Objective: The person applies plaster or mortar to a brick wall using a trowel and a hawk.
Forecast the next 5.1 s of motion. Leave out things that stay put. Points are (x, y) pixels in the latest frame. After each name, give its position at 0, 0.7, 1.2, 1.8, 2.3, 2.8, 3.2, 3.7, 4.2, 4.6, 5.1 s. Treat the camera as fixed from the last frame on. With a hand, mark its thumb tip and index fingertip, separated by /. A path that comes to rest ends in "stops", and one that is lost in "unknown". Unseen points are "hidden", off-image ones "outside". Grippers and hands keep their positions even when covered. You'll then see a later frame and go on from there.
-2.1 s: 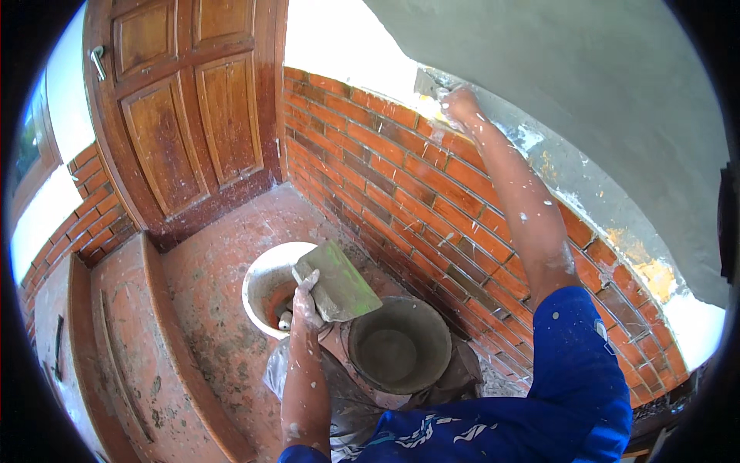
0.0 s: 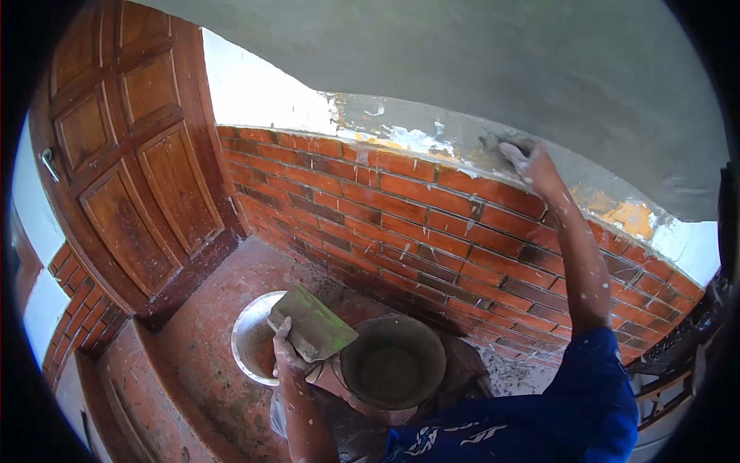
green plastering hawk: (312, 323) (311, 326) (312, 321) (307, 324) (309, 324) (307, 322) (308, 331) (304, 320) (321, 330) (330, 324) (313, 320)
putty knife trowel: (499, 145) (384, 121) (465, 141) (490, 139) (354, 111) (438, 121) (536, 161) (415, 341) (385, 384) (390, 379) (406, 352)
left hand: (290, 320)/(299, 309) (289, 322)/(297, 311) (290, 319)/(297, 308) (287, 320)/(296, 310) (288, 321)/(298, 311) (285, 319)/(293, 309) (286, 326)/(294, 315) (279, 316)/(285, 307) (294, 323)/(296, 313) (305, 312)/(307, 303) (293, 302)/(300, 298)
right hand: (498, 146)/(503, 142) (398, 135)/(402, 133) (464, 153)/(472, 138) (484, 150)/(487, 135) (370, 122)/(374, 116) (440, 129)/(457, 130) (539, 168)/(540, 157) (434, 341)/(428, 329) (393, 387)/(392, 385) (402, 367)/(392, 363) (418, 345)/(413, 338)

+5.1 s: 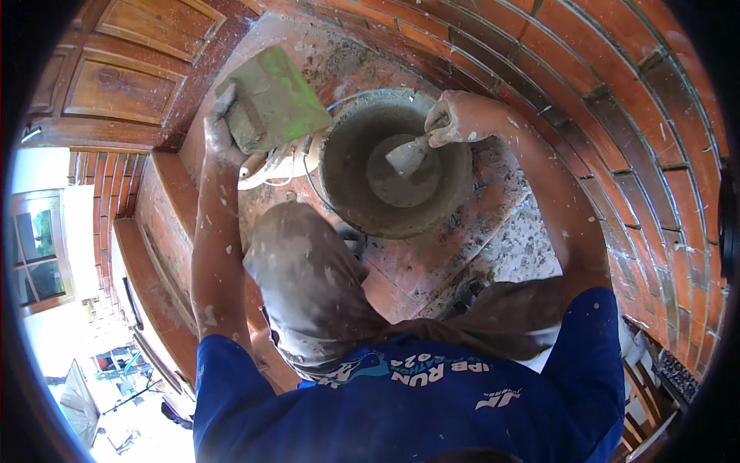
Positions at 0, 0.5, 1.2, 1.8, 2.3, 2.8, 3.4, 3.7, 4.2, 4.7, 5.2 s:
green plastering hawk: (273, 101) (372, 92) (356, 84) (366, 88) (319, 81) (306, 89) (287, 71) (277, 25) (297, 7) outside (329, 11)
putty knife trowel: (416, 150) (441, 145) (444, 169) (381, 190) (432, 140) (398, 51) (441, 44) (436, 23) (483, 15) outside hidden
left hand: (234, 84)/(255, 75) (353, 60)/(365, 66) (335, 58)/(345, 53) (340, 65)/(353, 58) (281, 73)/(303, 63) (259, 77)/(287, 63) (232, 69)/(269, 46) (211, 27)/outside (237, 13)/outside outside (323, 13)/(337, 2)
right hand: (435, 144)/(432, 130) (457, 149)/(463, 122) (448, 187)/(452, 171) (394, 203)/(391, 208) (463, 154)/(457, 155) (438, 101)/(434, 76) (483, 86)/(478, 54) (493, 71)/(500, 28) (531, 79)/(535, 41) outside unknown

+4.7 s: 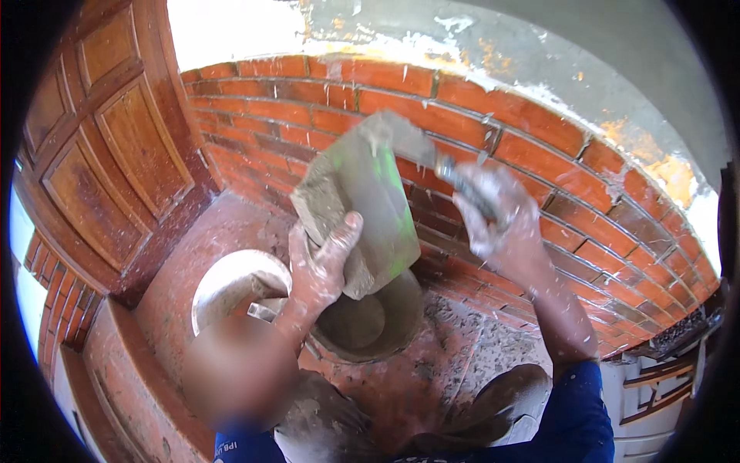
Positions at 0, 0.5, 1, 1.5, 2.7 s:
green plastering hawk: (358, 211) (367, 225) (367, 229) (382, 237) (353, 235)
putty knife trowel: (430, 156) (538, 62) (579, 80) (467, 48) (356, 35)
left hand: (351, 214)/(349, 200) (369, 228)/(366, 216) (365, 230)/(365, 221) (370, 222)/(374, 215) (342, 225)/(343, 215)
right hand: (464, 197)/(464, 169) (558, 74)/(560, 76) (581, 78)/(581, 78) (476, 54)/(485, 47) (368, 52)/(392, 43)

